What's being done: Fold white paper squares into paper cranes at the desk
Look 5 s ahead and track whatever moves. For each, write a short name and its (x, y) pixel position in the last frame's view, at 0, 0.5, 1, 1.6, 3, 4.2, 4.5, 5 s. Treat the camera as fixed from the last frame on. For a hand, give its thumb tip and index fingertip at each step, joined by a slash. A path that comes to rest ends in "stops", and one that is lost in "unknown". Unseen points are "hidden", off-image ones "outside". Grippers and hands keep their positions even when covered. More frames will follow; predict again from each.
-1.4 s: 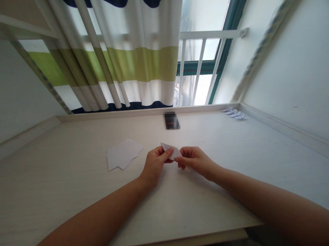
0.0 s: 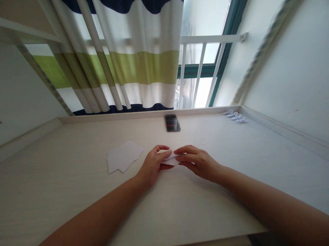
partly folded white paper: (172, 159) (173, 164) (173, 166) stops
left hand: (172, 151)/(170, 150) (172, 163)/(172, 159) (173, 164)/(175, 165) (173, 166)/(176, 167) (169, 169)/(166, 170) (173, 167)/(172, 166) (173, 167)/(172, 166) (171, 170)/(170, 167)
right hand: (181, 161)/(176, 162) (179, 166)/(176, 167) (176, 168)/(175, 171) (176, 165)/(176, 169) (175, 162)/(175, 165) (178, 161)/(177, 163) (177, 164)/(177, 164) (181, 164)/(178, 164)

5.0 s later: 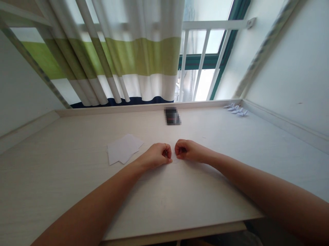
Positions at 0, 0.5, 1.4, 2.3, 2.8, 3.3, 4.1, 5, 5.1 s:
left hand: (171, 161)/(171, 159) (171, 158)/(173, 160) (172, 160)/(176, 161) (176, 162)/(177, 163) (175, 164)/(177, 164) (175, 163)/(177, 163) (178, 164)/(177, 163) stops
right hand: (181, 156)/(178, 156) (182, 157)/(178, 159) (183, 163)/(179, 160) (177, 159)/(177, 164) (179, 159)/(177, 163) (178, 158)/(178, 163) (178, 159)/(181, 161) stops

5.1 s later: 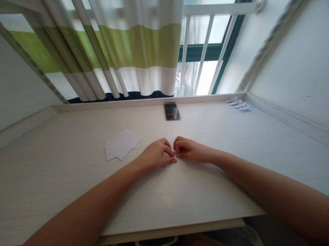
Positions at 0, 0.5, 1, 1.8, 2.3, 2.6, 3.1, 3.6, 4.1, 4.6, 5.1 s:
left hand: (177, 160)/(175, 159) (176, 161)/(176, 158) (175, 163)/(175, 159) (178, 162)/(176, 159) (175, 164)/(176, 160) (175, 162)/(177, 158) (173, 152)/(173, 151) (174, 158)/(176, 148) (176, 153)/(174, 148) (174, 154)/(176, 145) (172, 156)/(174, 159)

